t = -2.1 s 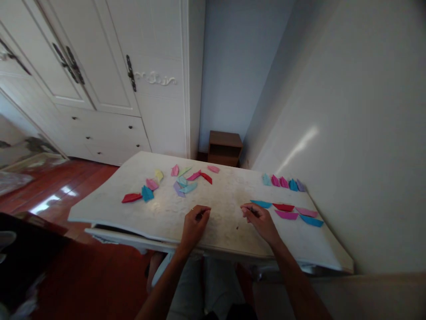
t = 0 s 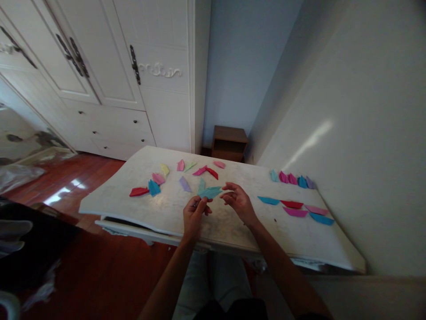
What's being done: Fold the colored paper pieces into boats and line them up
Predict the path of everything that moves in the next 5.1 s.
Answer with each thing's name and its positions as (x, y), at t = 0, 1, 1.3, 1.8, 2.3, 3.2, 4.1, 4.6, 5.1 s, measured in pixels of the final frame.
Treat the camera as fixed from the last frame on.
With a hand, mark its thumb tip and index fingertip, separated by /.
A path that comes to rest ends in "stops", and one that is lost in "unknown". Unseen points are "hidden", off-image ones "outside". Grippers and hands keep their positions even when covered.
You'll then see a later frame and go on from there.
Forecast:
light blue pointed origami piece: (210, 192) (271, 183) (323, 188) (315, 194) stops
light blue paper boat: (202, 185) (202, 185) (202, 185) (202, 185) (202, 185) (201, 186) (242, 208) (259, 211) (278, 208)
left hand: (206, 198)/(207, 199) (217, 205)/(216, 207) (218, 205)/(216, 206) (218, 204)/(215, 204) (218, 204)/(216, 205) (201, 192)/(196, 188) (230, 207)/(224, 202) (247, 208)/(242, 208) (267, 202)/(261, 202)
right hand: (224, 197)/(226, 184) (276, 182)/(274, 182) (324, 183)/(322, 184) (316, 190)/(318, 194) (323, 190)/(318, 189) (252, 216)/(248, 224) (253, 221)/(248, 214) (264, 214)/(259, 219) (276, 226)/(270, 231)

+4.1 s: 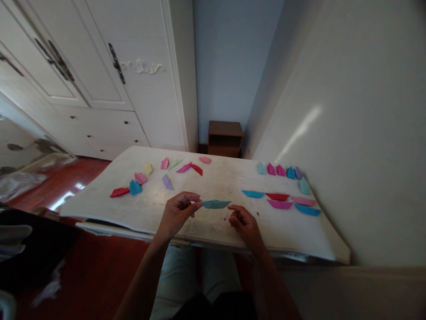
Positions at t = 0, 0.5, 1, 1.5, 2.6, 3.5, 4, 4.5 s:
light blue paper boat: (216, 204) (233, 206) (252, 202) stops
lavender paper boat: (168, 182) (168, 182) (168, 182) (168, 182) (168, 182) (168, 182) (165, 184) (168, 193)
left hand: (202, 204)/(199, 199) (222, 204)/(220, 204) (245, 197)/(241, 197) (250, 200)/(243, 193) (245, 203)/(244, 193) (194, 213)/(195, 216) (196, 217)/(193, 225) (193, 212)/(191, 222)
right hand: (229, 217)/(227, 210) (241, 209)/(237, 214) (252, 221)/(248, 226) (249, 225)/(244, 228) (248, 226)/(243, 228) (181, 191)/(183, 187) (170, 191)/(170, 185) (176, 191)/(178, 187)

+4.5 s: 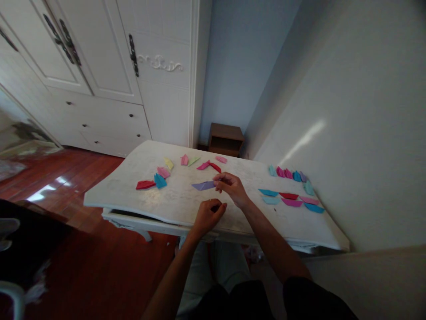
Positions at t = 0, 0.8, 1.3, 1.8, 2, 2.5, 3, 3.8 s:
lavender paper boat: (204, 186) (295, 211) (314, 218) (316, 216) stops
left hand: (226, 204)/(222, 213) (228, 203)/(223, 209) (230, 203)/(222, 207) (231, 202)/(223, 207) (230, 202)/(222, 207) (231, 203)/(223, 207) (223, 200)/(222, 209) (140, 186)/(141, 186)
right hand: (214, 184)/(214, 181) (310, 211)/(310, 210) (329, 217)/(327, 212) (313, 221)/(311, 216) (316, 219)/(313, 213) (289, 210)/(281, 209) (250, 198)/(247, 205) (246, 202)/(246, 206)

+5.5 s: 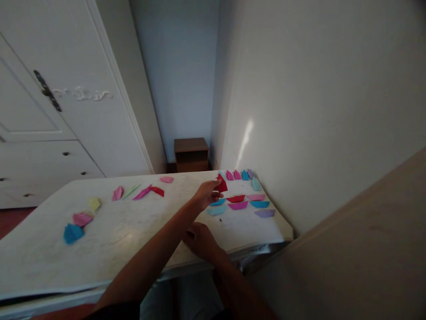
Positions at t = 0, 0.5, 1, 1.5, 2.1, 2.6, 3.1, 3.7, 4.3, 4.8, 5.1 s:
red pointed origami piece: (222, 184) (242, 181) (244, 187) (245, 186) stops
red paper boat: (158, 191) (158, 191) (158, 191) (158, 191) (158, 191) (158, 191) (158, 191) (158, 191) (155, 190) (152, 203) (150, 214)
left hand: (224, 180)/(221, 186) (243, 182)/(239, 182) (246, 185)/(239, 183) (243, 179)/(238, 179) (247, 189)/(245, 187) (245, 180)/(244, 178) (208, 198)/(203, 199) (136, 241)/(135, 245) (134, 246)/(137, 248) (133, 245)/(136, 246) (134, 243)/(140, 242)
right hand: (183, 236)/(186, 240) (182, 239)/(181, 240) (180, 242)/(181, 240) (187, 237)/(182, 237) (182, 243)/(181, 239) (182, 239)/(182, 239) (182, 235)/(181, 239) (165, 223)/(167, 222) (158, 192)/(160, 192) unknown

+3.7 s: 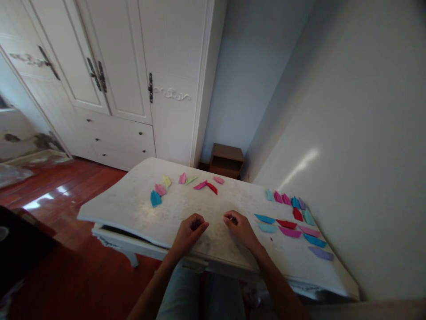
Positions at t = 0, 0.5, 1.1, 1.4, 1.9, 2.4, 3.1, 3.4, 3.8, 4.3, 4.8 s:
red paper boat: (212, 188) (211, 185) (215, 196) (217, 205) (236, 235) (283, 250) (300, 248) (297, 246) (295, 240) stops
left hand: (208, 223)/(203, 226) (205, 227)/(205, 229) (204, 226)/(204, 227) (205, 224)/(206, 226) (210, 225)/(206, 223) (213, 227)/(208, 228) (212, 225)/(206, 225) (213, 225)/(207, 225) (212, 226)/(207, 225) (213, 227)/(209, 227) (198, 221)/(197, 223)
right hand: (226, 218)/(224, 218) (215, 188)/(213, 188) unknown

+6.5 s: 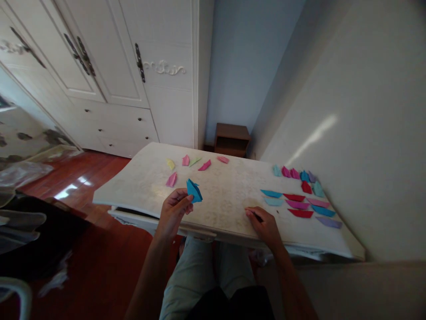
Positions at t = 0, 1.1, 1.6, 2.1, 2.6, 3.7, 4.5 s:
bright blue pointed origami piece: (194, 191) (258, 206) (260, 182) (281, 179) (297, 182) stops
left hand: (193, 197)/(190, 193) (256, 206)/(255, 207) (260, 183)/(255, 183) (281, 179)/(277, 180) (294, 181)/(288, 180) (268, 186)/(267, 187) (213, 192)/(214, 193)
right hand: (248, 212)/(244, 211) (262, 209)/(257, 205) (262, 208)/(255, 209) (258, 211)/(252, 211) (261, 213)/(259, 219) (257, 213)/(251, 213) (226, 166)/(226, 160)

